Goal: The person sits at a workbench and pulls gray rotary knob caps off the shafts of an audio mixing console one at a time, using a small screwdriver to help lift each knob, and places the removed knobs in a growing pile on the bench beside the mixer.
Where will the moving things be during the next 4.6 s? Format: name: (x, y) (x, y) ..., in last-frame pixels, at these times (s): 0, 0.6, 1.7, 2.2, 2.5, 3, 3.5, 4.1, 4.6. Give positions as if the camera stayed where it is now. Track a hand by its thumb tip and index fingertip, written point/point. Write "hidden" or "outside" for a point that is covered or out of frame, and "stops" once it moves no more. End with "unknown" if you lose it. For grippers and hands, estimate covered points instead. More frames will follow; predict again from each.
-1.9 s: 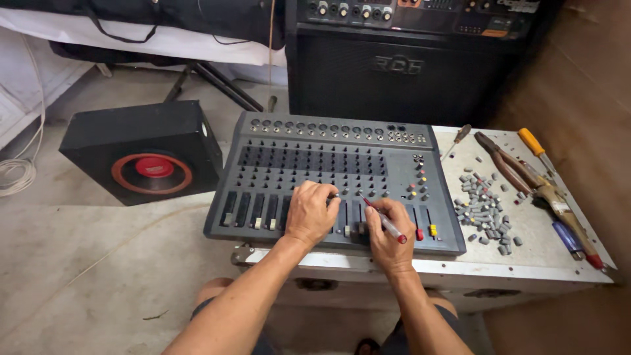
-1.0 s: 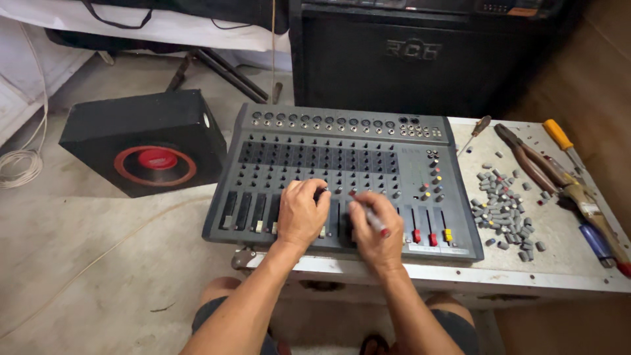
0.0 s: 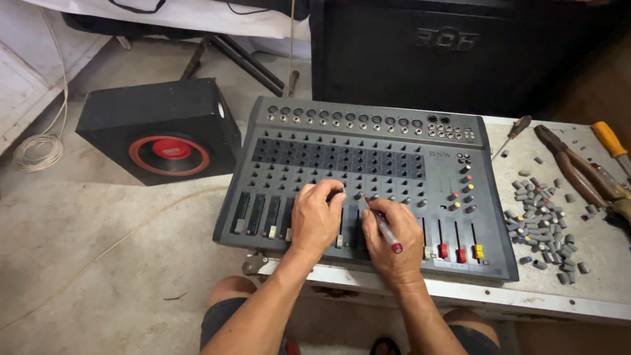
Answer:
small red and clear screwdriver: (384, 227) (380, 225) (409, 299) (404, 299) (373, 242) (393, 252) (405, 231) (397, 227) (400, 238)
gray knob cap: (339, 190) (335, 189) (333, 238) (342, 226) (347, 213) hidden hidden hidden hidden
left hand: (343, 195)/(339, 186) (340, 193)/(336, 186) (342, 241)/(337, 231) (350, 233)/(345, 222) (347, 216)/(343, 210) (384, 275)/(379, 276) (251, 240)/(246, 247) (232, 221)/(227, 227) (401, 352)/(393, 348)
right hand: (366, 211)/(373, 205) (363, 210)/(369, 205) (382, 277)/(387, 269) (379, 275)/(384, 266) (360, 234)/(361, 223) (375, 239)/(382, 230) (390, 219)/(391, 214) (386, 218)/(390, 212) (378, 227)/(383, 221)

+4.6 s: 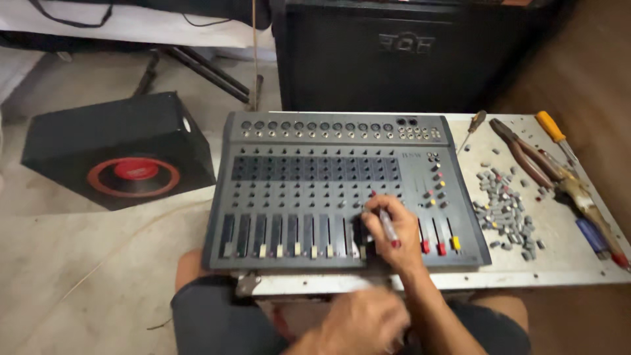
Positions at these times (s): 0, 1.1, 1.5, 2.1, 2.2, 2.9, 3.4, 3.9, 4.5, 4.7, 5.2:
small red and clear screwdriver: (385, 223) (390, 222) (383, 235) stops
gray knob cap: hidden (347, 207) (343, 205) (335, 201) (334, 200) (352, 206) (343, 205) (345, 206) (341, 202) (325, 196) (327, 202)
left hand: (398, 314)/(391, 313) (347, 207)/(348, 200) (341, 205)/(342, 196) (330, 199)/(336, 192) (328, 199)/(335, 191) (345, 206)/(349, 199) (342, 207)/(346, 198) (344, 207)/(348, 201) (339, 201)/(343, 196) (324, 193)/(322, 184) (330, 202)/(326, 194)

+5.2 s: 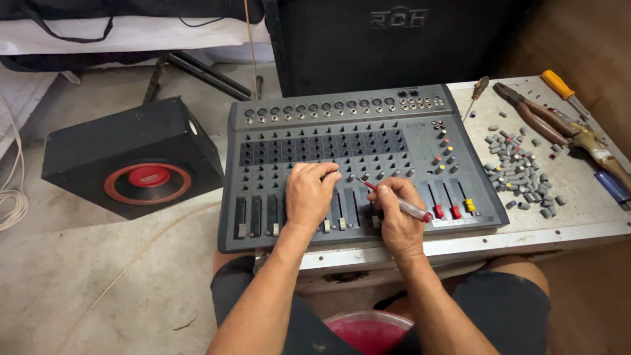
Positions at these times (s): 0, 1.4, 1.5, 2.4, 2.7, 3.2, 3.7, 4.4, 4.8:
small red and clear screwdriver: (397, 201) (396, 200) (396, 200) (397, 201) (398, 200) (399, 201) (433, 212) (419, 224) (425, 223)
left hand: (339, 176)/(335, 168) (337, 177)/(337, 170) (335, 176)/(338, 169) (339, 179)/(336, 174) (337, 183)/(335, 172) (340, 178)/(337, 177) (343, 182)/(335, 178) (370, 180)/(355, 177) (415, 181)/(405, 176)
right hand: (383, 187)/(380, 188) (380, 187)/(378, 190) (381, 187)/(378, 190) (381, 187)/(378, 190) (382, 187)/(379, 189) (382, 187)/(380, 190) (421, 195)/(425, 192) (407, 206)/(411, 200) (416, 205)/(421, 200)

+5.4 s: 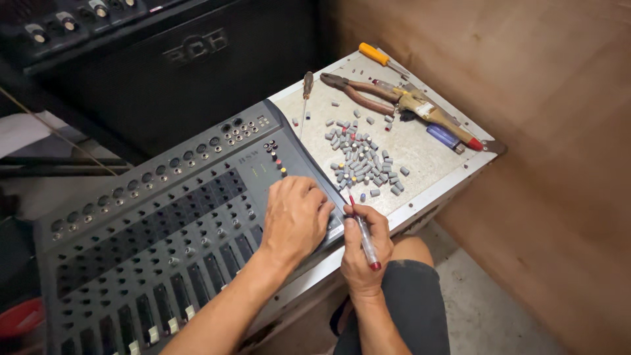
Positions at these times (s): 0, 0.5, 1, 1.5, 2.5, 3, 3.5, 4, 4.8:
small red and clear screwdriver: (364, 235) (377, 232) (386, 226) (399, 229) (400, 228) (402, 226) (412, 228) stops
gray knob cap: hidden hidden hidden hidden hidden hidden (375, 177) (379, 172) (344, 199)
left hand: (329, 206)/(322, 203) (343, 178)/(339, 169) (349, 166)/(346, 165) (362, 183)/(369, 180) (380, 180)/(380, 179) (378, 179)/(380, 176) (376, 187)/(379, 172) (381, 178)/(380, 170) (349, 205)/(346, 197)
right hand: (351, 220)/(358, 206) (366, 216)/(369, 203) (376, 209)/(380, 199) (392, 211)/(396, 202) (392, 210)/(397, 201) (396, 209)/(400, 200) (408, 211)/(411, 204) stops

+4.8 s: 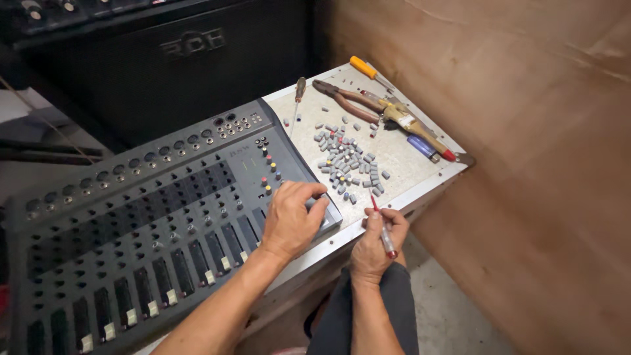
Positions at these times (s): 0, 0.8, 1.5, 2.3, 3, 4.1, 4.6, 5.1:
small red and clear screwdriver: (384, 232) (352, 209) (363, 204) (357, 198) (347, 210) (213, 251) (217, 251) (224, 249)
gray knob cap: (321, 195) (324, 199) (325, 196) (327, 197) (300, 202) (196, 259) (200, 256) (205, 255)
left hand: (325, 201)/(323, 194) (326, 204)/(323, 197) (328, 201)/(325, 194) (331, 202)/(328, 195) (303, 208)/(299, 198) (201, 266)/(190, 258) (203, 266)/(197, 258) (209, 260)/(202, 252)
right hand: (376, 213)/(383, 210) (344, 204)/(348, 197) (356, 196)/(363, 192) (349, 194)/(358, 187) (335, 204)/(339, 193) (205, 261)/(195, 246) (201, 262)/(203, 244) (209, 251)/(210, 241)

